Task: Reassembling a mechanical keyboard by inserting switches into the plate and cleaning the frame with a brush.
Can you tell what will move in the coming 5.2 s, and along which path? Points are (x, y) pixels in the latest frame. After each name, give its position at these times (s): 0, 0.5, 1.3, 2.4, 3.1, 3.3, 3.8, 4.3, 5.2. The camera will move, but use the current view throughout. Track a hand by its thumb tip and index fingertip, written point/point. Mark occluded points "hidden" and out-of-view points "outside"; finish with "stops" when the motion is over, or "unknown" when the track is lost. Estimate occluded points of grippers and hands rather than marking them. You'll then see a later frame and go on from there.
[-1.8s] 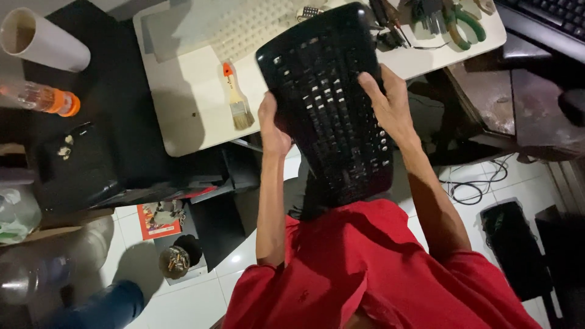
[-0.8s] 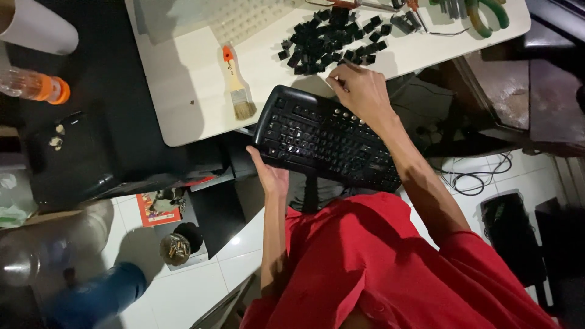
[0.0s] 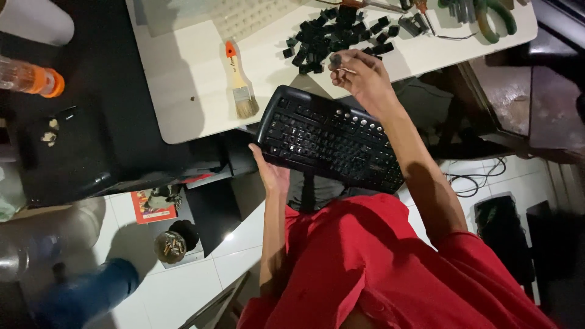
black keycap: (335, 61) (337, 67) (338, 70) (317, 56) hidden hidden hidden hidden hidden
left hand: (251, 146)/(272, 130) (250, 147)/(271, 129) (250, 147)/(272, 129) (250, 148)/(271, 131) (249, 148)/(272, 129) (249, 147)/(271, 130) (247, 150)/(268, 134) (244, 147)/(258, 138) (246, 151)/(268, 137)
right hand: (345, 60)/(337, 56) (345, 72)/(339, 58) (337, 79)/(335, 65) (323, 54)/(319, 46) (308, 73)/(298, 63) (319, 62)/(312, 52) (340, 28)/(330, 21) (349, 35)/(346, 28) (337, 46)/(327, 36)

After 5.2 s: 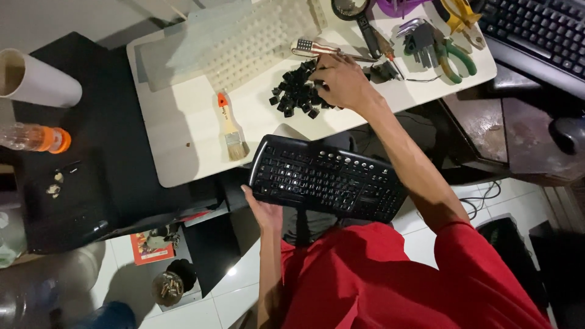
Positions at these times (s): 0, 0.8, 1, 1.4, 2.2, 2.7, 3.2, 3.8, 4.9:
black keyboard with missing keycaps: (327, 179) (326, 179) (326, 179) (325, 180) (325, 180) (314, 162) (315, 154) (303, 149) (329, 147)
black keycap: (319, 84) (326, 77) (327, 79) (330, 83) (331, 86) (332, 96) (308, 135) (315, 138) (302, 142)
left hand: (243, 187)/(264, 172) (244, 188)/(263, 171) (243, 188)/(263, 171) (243, 188)/(261, 170) (243, 189)/(262, 172) (235, 164)/(255, 145) (240, 149)/(261, 135) (223, 142)/(252, 126) (273, 148)/(285, 122)
right hand: (322, 87)/(312, 79) (324, 88)/(323, 70) (325, 89)/(324, 73) (331, 94)/(323, 77) (333, 95)/(326, 84) (332, 105)/(332, 89) (309, 136)/(306, 123) (322, 141)/(315, 124) (302, 144)/(308, 134)

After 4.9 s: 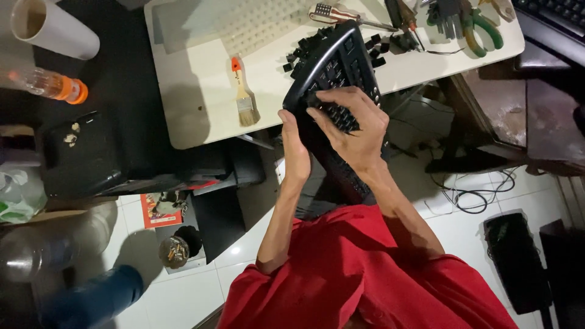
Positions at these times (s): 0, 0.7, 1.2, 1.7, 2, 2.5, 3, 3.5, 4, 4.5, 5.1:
black keyboard with missing keycaps: (340, 114) (338, 113) (351, 116) (401, 107) (399, 109) (396, 107) (430, 104) (421, 114) (417, 122) (416, 133) (418, 137)
black keycap: (313, 101) (311, 104) (335, 102) (412, 109) (406, 112) (425, 111) (442, 110) (429, 112) (421, 120) (417, 129) hidden
left hand: (282, 110)/(297, 87) (288, 112)/(299, 89) (319, 112)/(317, 93) (394, 131)/(393, 104) (384, 133)/(386, 110) (391, 139)/(385, 115) (443, 150)/(436, 113) (427, 143)/(422, 112) (418, 147)/(417, 118) (413, 157)/(410, 129) (415, 162)/(415, 137)
right hand: (312, 103)/(319, 91) (316, 108)/(321, 96) (332, 112)/(343, 95) (410, 115)/(419, 106) (405, 113)/(414, 106) (414, 106)/(405, 113) (440, 116)/(452, 100) (426, 118)/(435, 107) (419, 128)/(426, 116) (420, 135)/(423, 125) (417, 138)/(417, 131)

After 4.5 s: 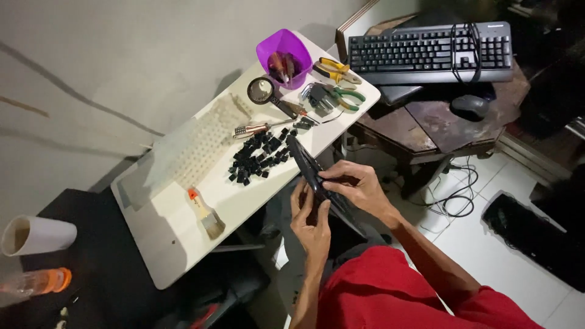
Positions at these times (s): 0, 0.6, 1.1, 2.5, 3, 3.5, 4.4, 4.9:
black keyboard with missing keycaps: (318, 183) (317, 186) (318, 187) (296, 223) (286, 243) (295, 243) (297, 239) (298, 234)
left hand: (328, 200)/(312, 183) (327, 203)/(314, 186) (323, 197)/(309, 182) (242, 265)/(234, 259) (234, 296)/(230, 290) (239, 301)/(237, 293) (242, 296)/(247, 290) (251, 280)/(228, 280)
right hand: (325, 183)/(321, 176) (323, 186)/(318, 181) (324, 186)/(317, 185) (305, 190)/(315, 185) (276, 215)/(281, 205) (286, 179)/(285, 176) (268, 129)/(262, 125) (274, 120)/(265, 116)

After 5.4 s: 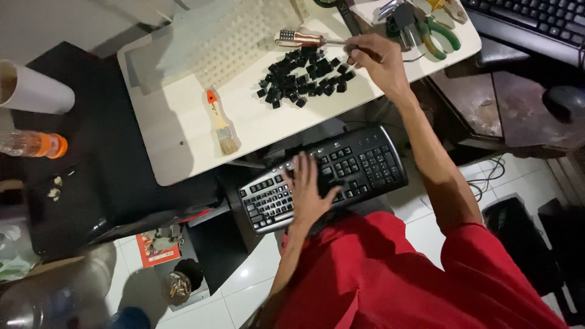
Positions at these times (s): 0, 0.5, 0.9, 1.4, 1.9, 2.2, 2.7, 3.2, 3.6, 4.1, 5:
black keyboard with missing keycaps: (323, 179) (321, 184) (320, 184) (322, 185) (323, 185) (324, 185) (323, 186) (327, 186) (335, 183) (360, 158) (358, 142)
black keycap: hidden hidden hidden hidden (322, 59) (330, 54) (336, 69) (347, 96) (384, 123) (417, 123) (399, 141)
left hand: (340, 186)/(313, 156) (351, 152)/(343, 133) (349, 144)/(346, 139) (361, 147)/(356, 141) (358, 146)/(356, 135) (357, 145)/(354, 135) (353, 150)/(348, 144) (355, 151)/(350, 142) (359, 145)/(354, 142) (366, 121)/(358, 117) (329, 113)/(322, 112)
right hand: (354, 55)/(348, 41) (343, 57)/(337, 52) (342, 52)/(337, 50) (326, 61)/(321, 59) (321, 59)/(315, 54) (337, 53)/(328, 43) (352, 67)/(336, 60) (353, 102)/(349, 86) (380, 132)/(381, 116) (414, 129)/(425, 110) (393, 149)/(400, 131)

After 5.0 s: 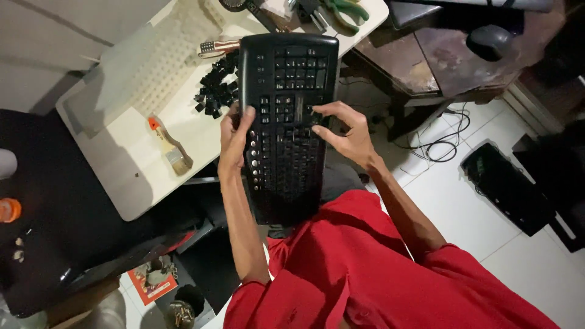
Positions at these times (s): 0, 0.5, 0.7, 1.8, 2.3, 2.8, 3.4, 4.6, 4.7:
black keyboard with missing keycaps: (287, 128) (286, 127) (285, 128) (273, 113) (254, 115) (252, 112) (246, 115) stops
black keycap: (316, 117) (317, 117) (315, 117) (320, 123) (288, 134) (282, 132) (281, 130) (280, 132) (285, 131)
left hand: (252, 107)/(249, 108) (236, 131)/(248, 130) (231, 134)/(249, 134) (260, 94)/(241, 110) (258, 82)/(234, 78) (250, 83)/(222, 99) (229, 79)/(220, 60) (271, 139)/(273, 135) (271, 140)/(274, 138)
right hand: (315, 125)/(314, 106) (315, 124)/(315, 105) (313, 125)/(313, 107) (320, 130)/(319, 110) (287, 145)/(286, 127) (281, 142)/(281, 124) (279, 140)/(279, 120) (279, 141)/(279, 125) (286, 140)/(285, 123)

